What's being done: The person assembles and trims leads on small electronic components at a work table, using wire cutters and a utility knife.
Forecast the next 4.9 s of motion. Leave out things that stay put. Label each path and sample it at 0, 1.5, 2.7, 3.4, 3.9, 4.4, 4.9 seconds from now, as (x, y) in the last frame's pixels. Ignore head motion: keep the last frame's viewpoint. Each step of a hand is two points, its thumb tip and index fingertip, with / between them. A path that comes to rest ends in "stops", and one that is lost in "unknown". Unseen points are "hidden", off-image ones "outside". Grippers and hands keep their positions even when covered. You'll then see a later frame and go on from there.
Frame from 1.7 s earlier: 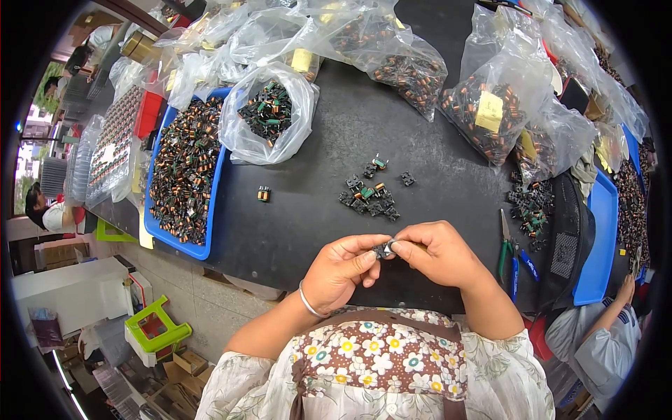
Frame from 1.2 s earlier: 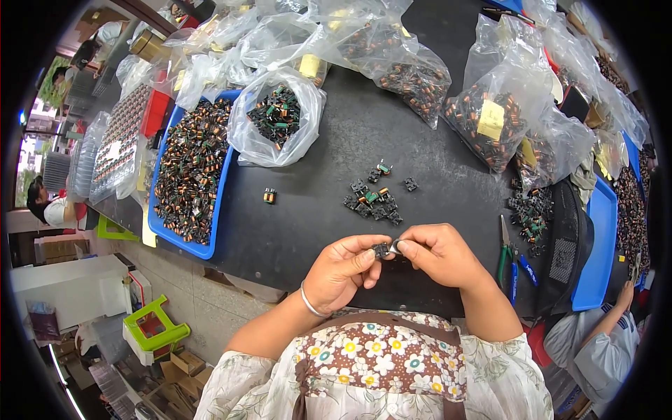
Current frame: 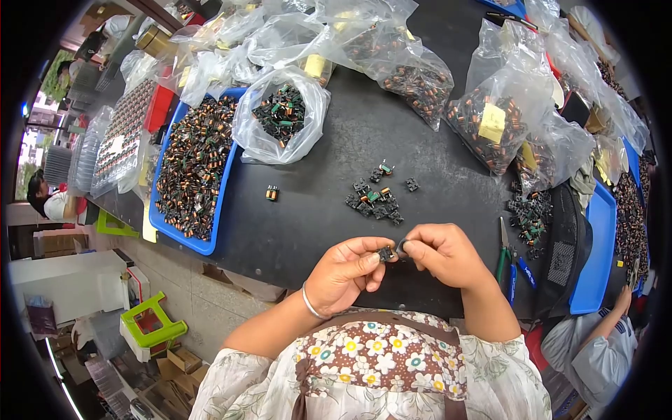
yellow utility knife: (405, 249) (413, 248) (402, 242) (413, 225) (413, 258) (425, 227) (416, 245)
small black and green coil component: (386, 254) (376, 251) (380, 245) (361, 250) (387, 265) (383, 253) (385, 256)
small black plastic base: hidden hidden hidden (403, 239) (402, 231) (402, 223) (402, 218)
left hand: (374, 256)/(389, 242) (364, 248)/(383, 238) (372, 248)/(381, 235) (358, 245)/(371, 237) (379, 259)/(392, 260) (377, 258)/(381, 245) (380, 260)/(381, 246)
right hand: (407, 243)/(406, 249) (405, 260)/(409, 243) (397, 247)/(409, 246) (412, 240)/(417, 227) (401, 267)/(390, 251) (415, 232)/(413, 220) (394, 264)/(399, 250)

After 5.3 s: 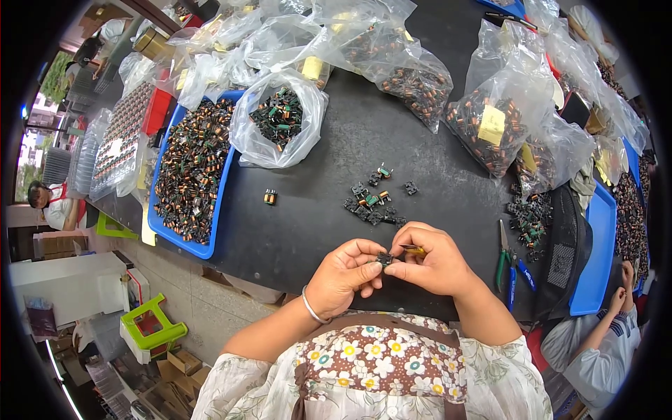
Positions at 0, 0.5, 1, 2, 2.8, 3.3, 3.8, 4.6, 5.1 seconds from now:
yellow utility knife: (414, 250) (411, 247) (412, 249) (409, 279) (415, 277) (406, 283) (410, 282) (411, 222) (411, 242)
small black and green coil component: (384, 259) (384, 259) (383, 260) (373, 256) (374, 255) (364, 263) (368, 262) (349, 277) (382, 260)
small copper coil component: hidden (363, 281) (363, 281) hidden hidden hidden hidden (346, 285) (359, 285)
small black plastic base: (400, 220) (400, 220) (400, 220) (400, 220) (400, 220) (400, 220) (400, 220) (399, 229) (394, 255)
left hand: (378, 263)/(382, 251) (373, 260)/(379, 253) (371, 259)/(377, 253) (377, 263)/(377, 243) (379, 264)/(378, 243) (368, 268)/(366, 251) (376, 272)/(374, 250) (352, 251)/(357, 259) (376, 257)/(385, 251)
right hand: (391, 267)/(399, 254) (392, 268)/(397, 254) (392, 267)/(395, 254) (395, 261)/(395, 284) (395, 260)/(398, 284) (385, 267)/(389, 288) (394, 266)/(396, 285) (400, 238)/(410, 219) (392, 266)/(399, 242)

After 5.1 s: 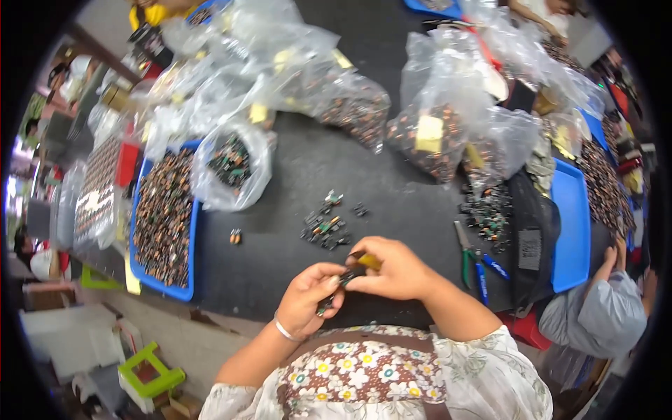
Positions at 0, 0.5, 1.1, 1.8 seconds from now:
right hand: (352, 284)/(355, 262) (351, 289)/(359, 272) (350, 291)/(360, 274) (350, 285)/(343, 272)

